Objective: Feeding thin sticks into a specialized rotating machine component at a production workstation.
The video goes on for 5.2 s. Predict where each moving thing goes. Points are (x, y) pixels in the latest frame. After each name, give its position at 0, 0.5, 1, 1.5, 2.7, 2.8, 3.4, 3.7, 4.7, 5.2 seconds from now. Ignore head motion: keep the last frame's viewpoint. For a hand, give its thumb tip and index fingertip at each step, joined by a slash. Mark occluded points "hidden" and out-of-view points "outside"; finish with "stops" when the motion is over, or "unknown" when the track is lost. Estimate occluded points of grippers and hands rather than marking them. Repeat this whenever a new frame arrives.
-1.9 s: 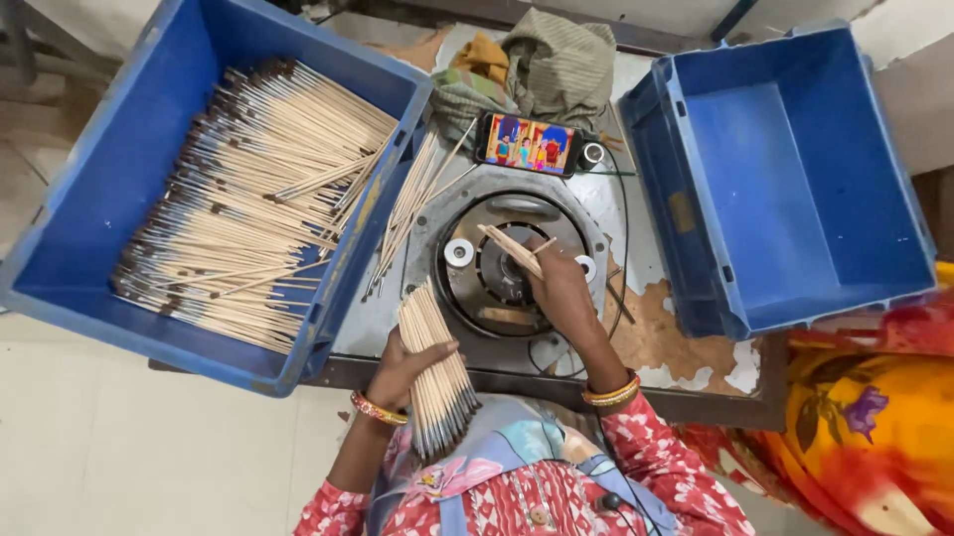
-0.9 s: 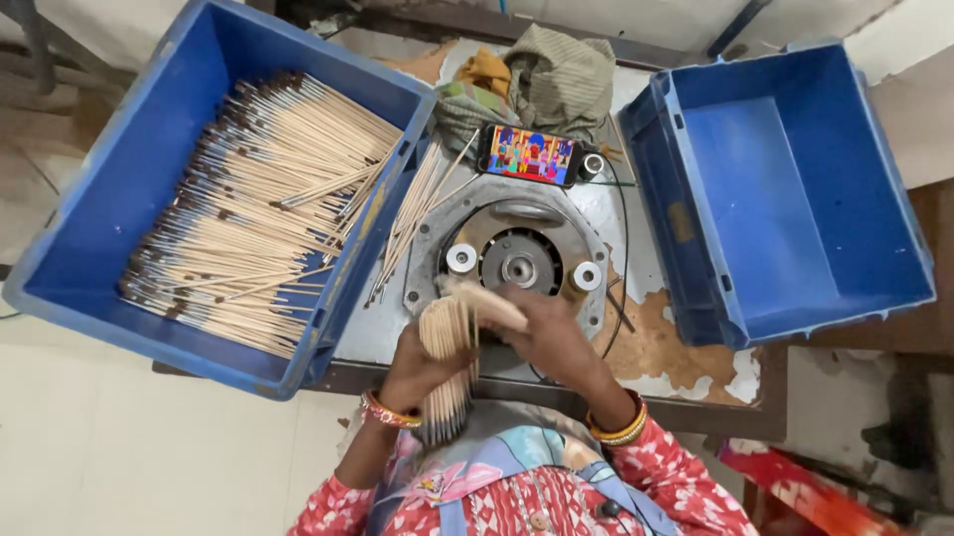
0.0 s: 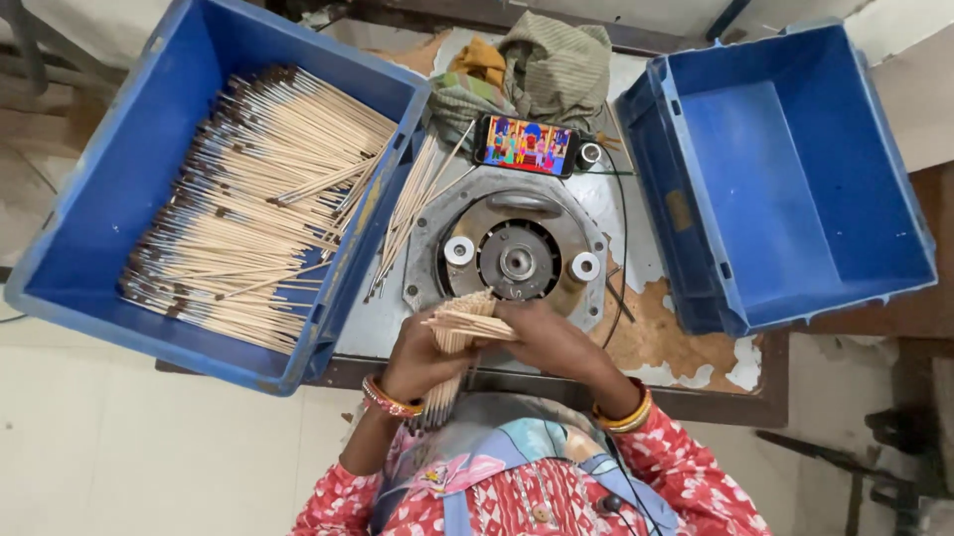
large bundle of dark-tipped wooden sticks: (449, 357) (433, 371) (441, 370) (440, 358) (447, 355) (442, 348) (448, 355) (447, 352) (435, 367) (448, 367)
small bunch of thin wooden sticks: (477, 325) (508, 252) (569, 274) (525, 243) (534, 282) (533, 235) (477, 313) (517, 242) (511, 259) (498, 326)
left hand: (475, 352)/(470, 313) (453, 354)/(443, 329) (469, 356)/(462, 330) (457, 344)/(447, 326) (474, 348)/(470, 310) (470, 339)/(461, 315) (474, 347)/(466, 310) (467, 339)/(460, 317) (449, 337)/(447, 319) (478, 355)/(475, 315)
right hand: (501, 334)/(496, 308) (530, 274)/(527, 254) (525, 307)/(531, 289) (527, 268)/(526, 248) (516, 312)/(518, 293) (540, 269)/(542, 251) (493, 311)/(500, 288) (544, 265)/(547, 241) (532, 271)/(528, 242) (505, 339)/(504, 320)

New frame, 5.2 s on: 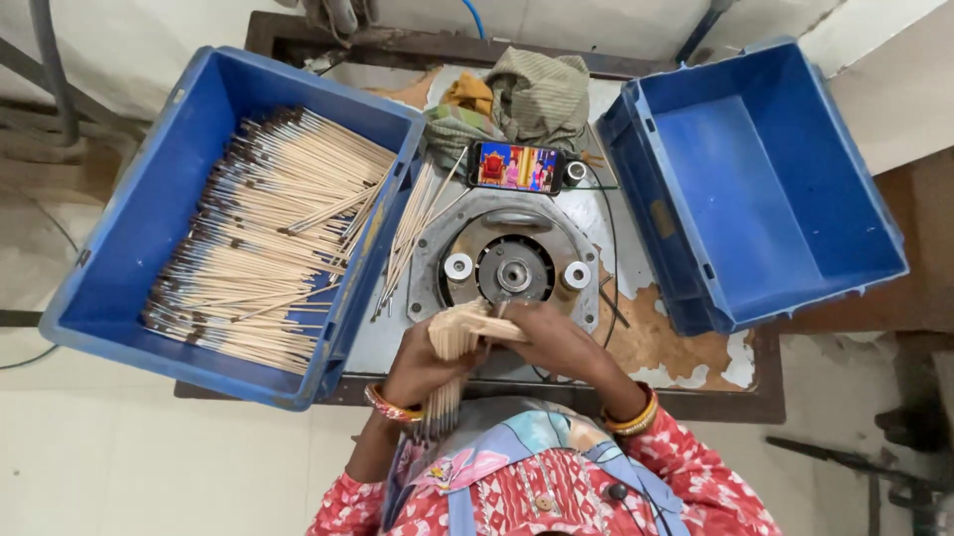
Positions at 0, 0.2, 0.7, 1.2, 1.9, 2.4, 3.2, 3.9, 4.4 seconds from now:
small bunch of thin wooden sticks: (492, 326) (508, 259) (493, 303) (503, 273) (511, 266) (507, 288) (507, 263) (497, 262) (503, 310)
left hand: (475, 356)/(470, 318) (470, 349)/(463, 328) (466, 356)/(456, 326) (451, 351)/(450, 335) (464, 354)/(457, 336) (466, 362)/(458, 341) (459, 357)/(452, 344) (464, 351)/(455, 336) (472, 360)/(469, 327)
right hand: (499, 338)/(498, 320) (535, 277)/(536, 260) (501, 307)/(501, 285) (527, 284)/(519, 256) (531, 283)/(532, 267) (503, 301)/(508, 282) (515, 291)/(510, 271) (518, 281)/(517, 258) (497, 332)/(505, 311)

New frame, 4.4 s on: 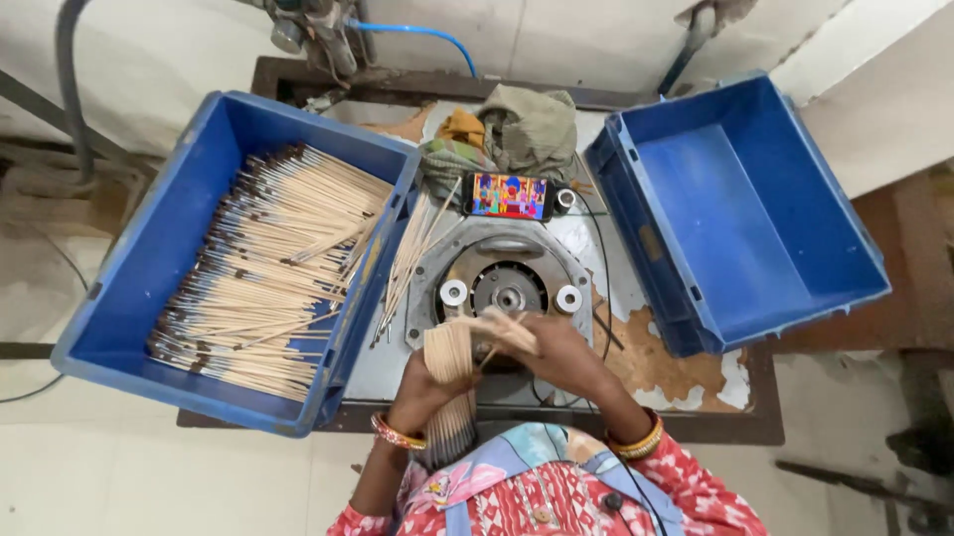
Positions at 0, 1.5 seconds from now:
small bunch of thin wooden sticks: (504, 331) (512, 292)
right hand: (498, 352)/(506, 331) (512, 309)/(513, 289)

